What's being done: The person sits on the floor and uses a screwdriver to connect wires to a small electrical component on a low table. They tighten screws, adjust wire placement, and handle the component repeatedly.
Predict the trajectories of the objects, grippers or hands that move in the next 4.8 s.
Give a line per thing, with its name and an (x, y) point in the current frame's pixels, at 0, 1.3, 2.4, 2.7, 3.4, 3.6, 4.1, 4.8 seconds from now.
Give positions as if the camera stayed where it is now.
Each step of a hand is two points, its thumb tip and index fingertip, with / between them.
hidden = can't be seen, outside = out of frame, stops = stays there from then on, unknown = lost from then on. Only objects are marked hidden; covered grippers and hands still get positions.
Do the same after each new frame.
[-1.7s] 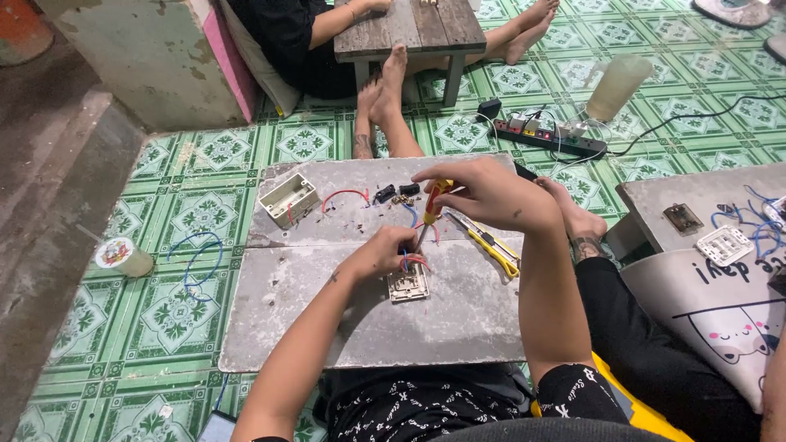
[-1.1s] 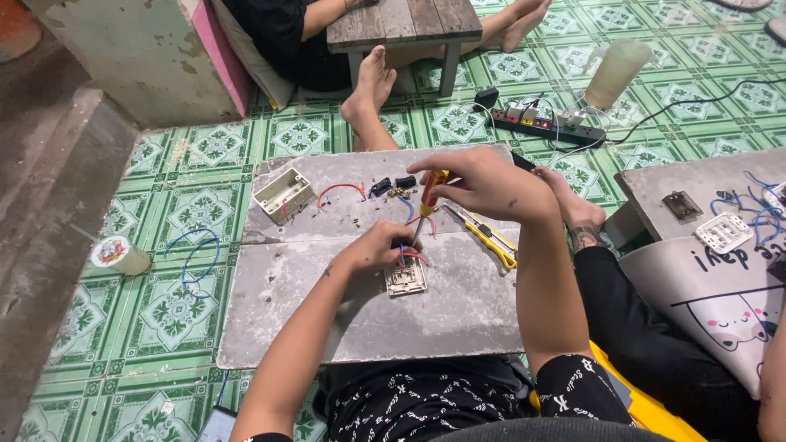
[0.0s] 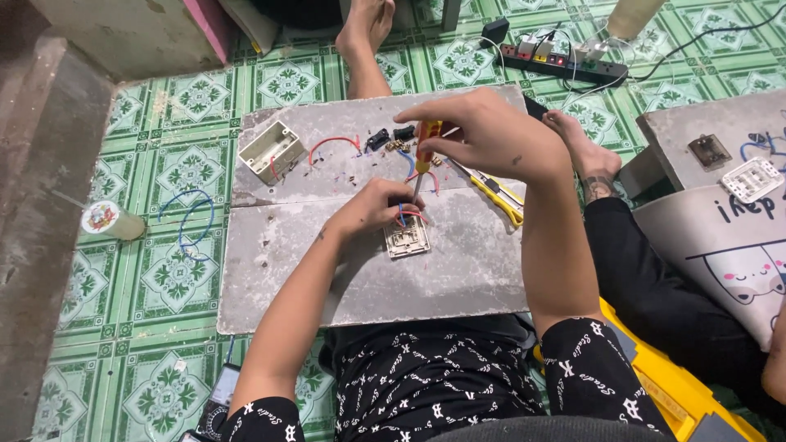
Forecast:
red and yellow screwdriver: (422, 165) (430, 166) (424, 169) (429, 168) (442, 168) (442, 167) (453, 159) (443, 176)
white switch faceplate: (405, 233) (410, 234) (417, 234) (428, 228) (433, 225) (433, 225) (437, 221) (437, 219)
left hand: (424, 213)/(418, 211) (416, 216)/(426, 196) (397, 231)/(420, 204) (406, 231)/(422, 201) (415, 228)/(421, 200) (414, 235)/(414, 206) (420, 231)/(426, 198) (427, 231)/(424, 201)
right hand: (422, 145)/(396, 120) (432, 146)/(414, 126) (421, 151)/(411, 138) (426, 149)/(417, 134) (448, 146)/(438, 140) (447, 146)/(436, 139) (461, 140)/(455, 133) (447, 154)/(439, 150)

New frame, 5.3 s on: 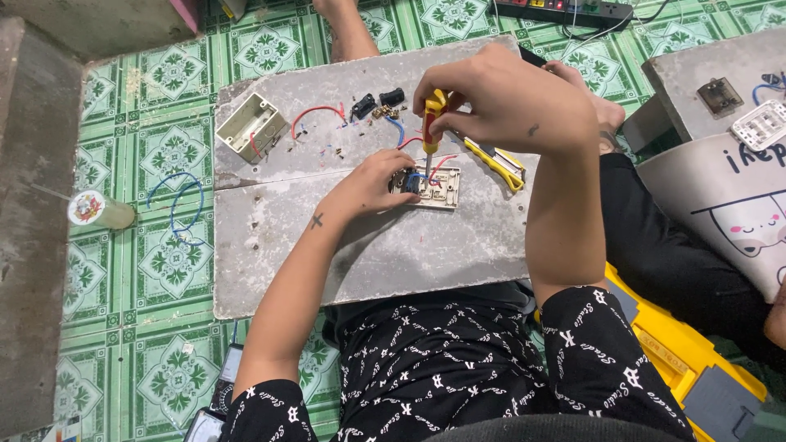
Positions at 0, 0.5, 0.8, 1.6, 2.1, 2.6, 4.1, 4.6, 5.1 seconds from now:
red and yellow screwdriver: (430, 145) (432, 144) (432, 141) (432, 142) (443, 132) (435, 98) (417, 135) stops
black switch module with red and blue wires: (409, 182) (410, 181) (411, 180) (402, 177) (393, 168) (378, 135) (387, 136) stops
left hand: (419, 199)/(416, 168) (420, 200)/(417, 168) (418, 201)/(413, 171) (409, 200)/(415, 174) (404, 185)/(413, 157) (396, 150)/(390, 123) (388, 146)/(391, 120) (380, 129)/(393, 124) (375, 129)/(393, 126)
right hand: (431, 118)/(421, 114) (434, 119)/(424, 112) (420, 126)/(421, 104) (431, 120)/(428, 114) (456, 108)/(446, 95) (455, 81)/(451, 67) (416, 177)/(415, 172) (424, 158)/(429, 154) (429, 157)/(430, 153)

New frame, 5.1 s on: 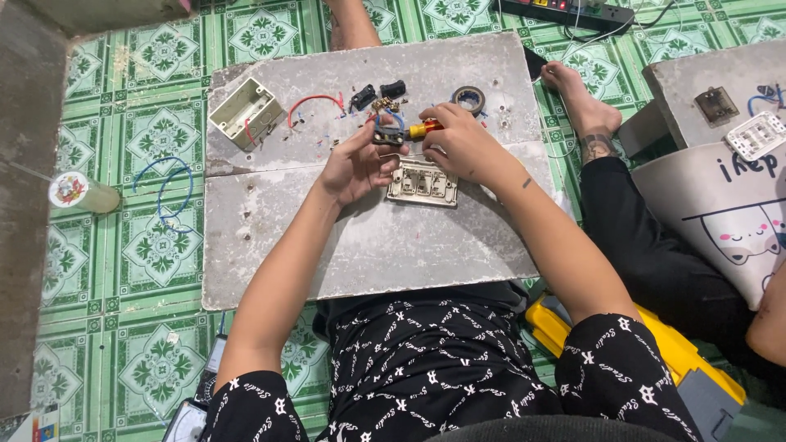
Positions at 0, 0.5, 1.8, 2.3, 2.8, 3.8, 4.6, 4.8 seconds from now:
black switch module with red and blue wires: (388, 135) (397, 143) (402, 178) (399, 168) (395, 148) (394, 141) (385, 134) (388, 135)
left hand: (373, 122)/(391, 119) (386, 136)/(396, 123) (408, 201)/(410, 165) (405, 186)/(408, 153) (394, 162)/(399, 135) (382, 138)/(395, 123) (376, 130)/(387, 123) (378, 130)/(389, 124)
right hand: (426, 153)/(427, 149) (423, 150)/(422, 145) (422, 161)/(420, 156) (422, 169)/(422, 161) (415, 182)/(412, 173) (414, 181)/(409, 175) (413, 155)/(406, 156) (412, 150)/(406, 146)

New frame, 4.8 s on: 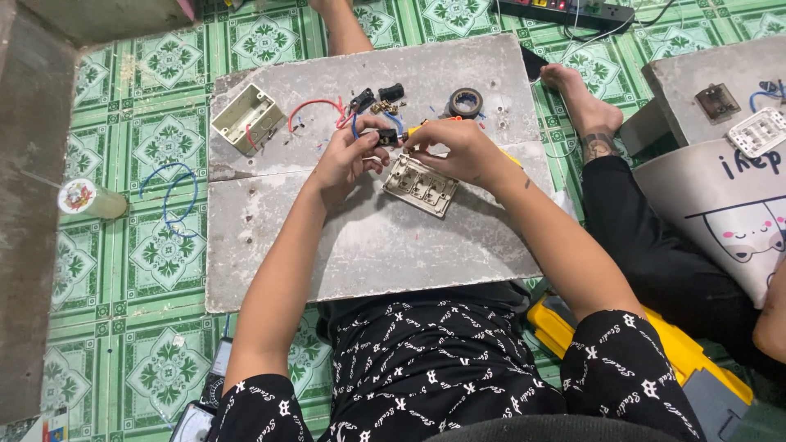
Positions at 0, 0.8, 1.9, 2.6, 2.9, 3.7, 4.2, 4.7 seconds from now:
black switch module with red and blue wires: (387, 138) (400, 148) (402, 147) (399, 140) (398, 139) (398, 149) (402, 129) (401, 133)
left hand: (377, 133)/(389, 127) (393, 156)/(398, 134) (408, 168)/(403, 124) (407, 161)/(398, 118) (403, 158)/(399, 119) (394, 138)/(405, 132) (401, 141)/(396, 123) (388, 136)/(390, 106)
right hand: (411, 152)/(405, 148) (411, 143)/(407, 137) (412, 143)/(416, 138) (409, 133)/(403, 133) (409, 138)/(408, 126) (406, 158)/(404, 149) (404, 138)/(406, 135) (409, 131)/(408, 129)

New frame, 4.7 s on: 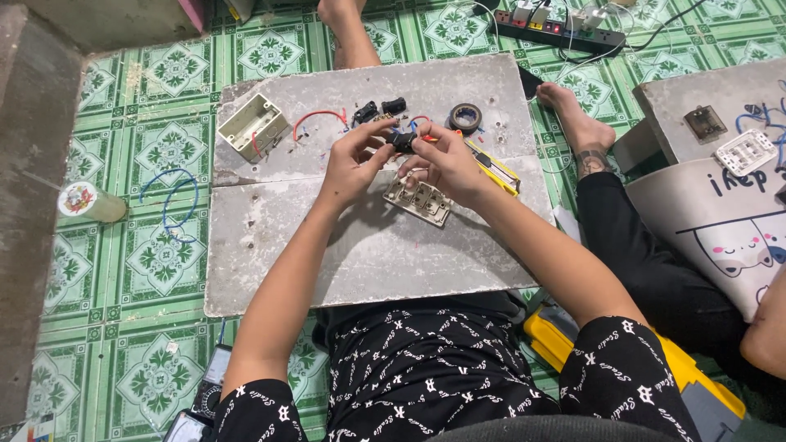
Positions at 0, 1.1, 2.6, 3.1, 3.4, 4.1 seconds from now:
white switch faceplate: (419, 199) (421, 198) (391, 144) stops
black switch module with red and blue wires: (404, 142) (421, 120) (405, 142) (405, 147) (405, 148) (415, 145)
left hand: (392, 145)/(394, 116) (403, 217)/(418, 172) (410, 170)/(388, 110) (410, 173)/(392, 114) (410, 174)/(392, 113) (419, 164)/(393, 105)
right hand: (412, 141)/(411, 139) (432, 129)/(424, 99) (407, 154)/(402, 122) (406, 155)/(402, 128) stops

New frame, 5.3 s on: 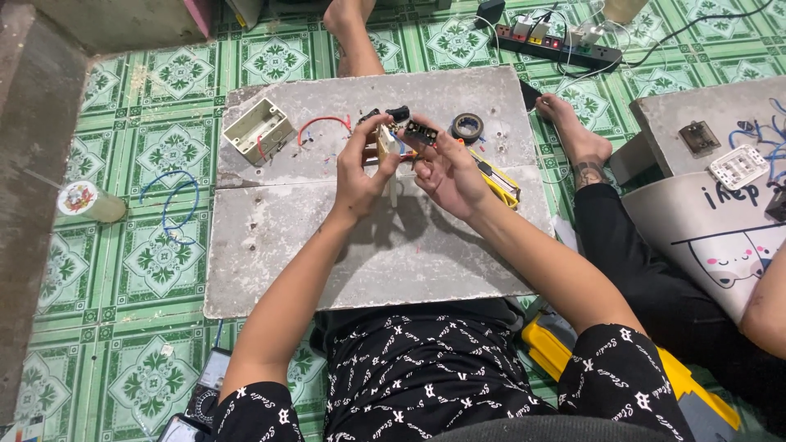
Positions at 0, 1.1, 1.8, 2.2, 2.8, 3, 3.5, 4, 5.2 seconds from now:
white switch faceplate: (386, 149) (387, 150) (393, 152) (389, 150) (391, 154) (391, 156) (389, 163) (389, 168) (382, 169)
black switch module with red and blue wires: (419, 135) (416, 142) (415, 139) (404, 153) (406, 159) (407, 159) (405, 162) (405, 170) (398, 165)
left hand: (402, 156)/(388, 116) (404, 157)/(389, 114) (407, 169)/(384, 117) (411, 182)/(387, 138) (415, 186)/(391, 147) (415, 187)/(388, 153) (410, 182)/(385, 153) (409, 192)/(392, 152) (400, 183)/(391, 149)
right hand: (439, 131)/(415, 117) (418, 150)/(411, 127) (417, 151)/(411, 119) (404, 169)/(401, 134) (403, 172)/(399, 142) (402, 173)/(400, 141) (399, 175)/(394, 146) (412, 185)/(390, 149) (409, 191)/(382, 162)

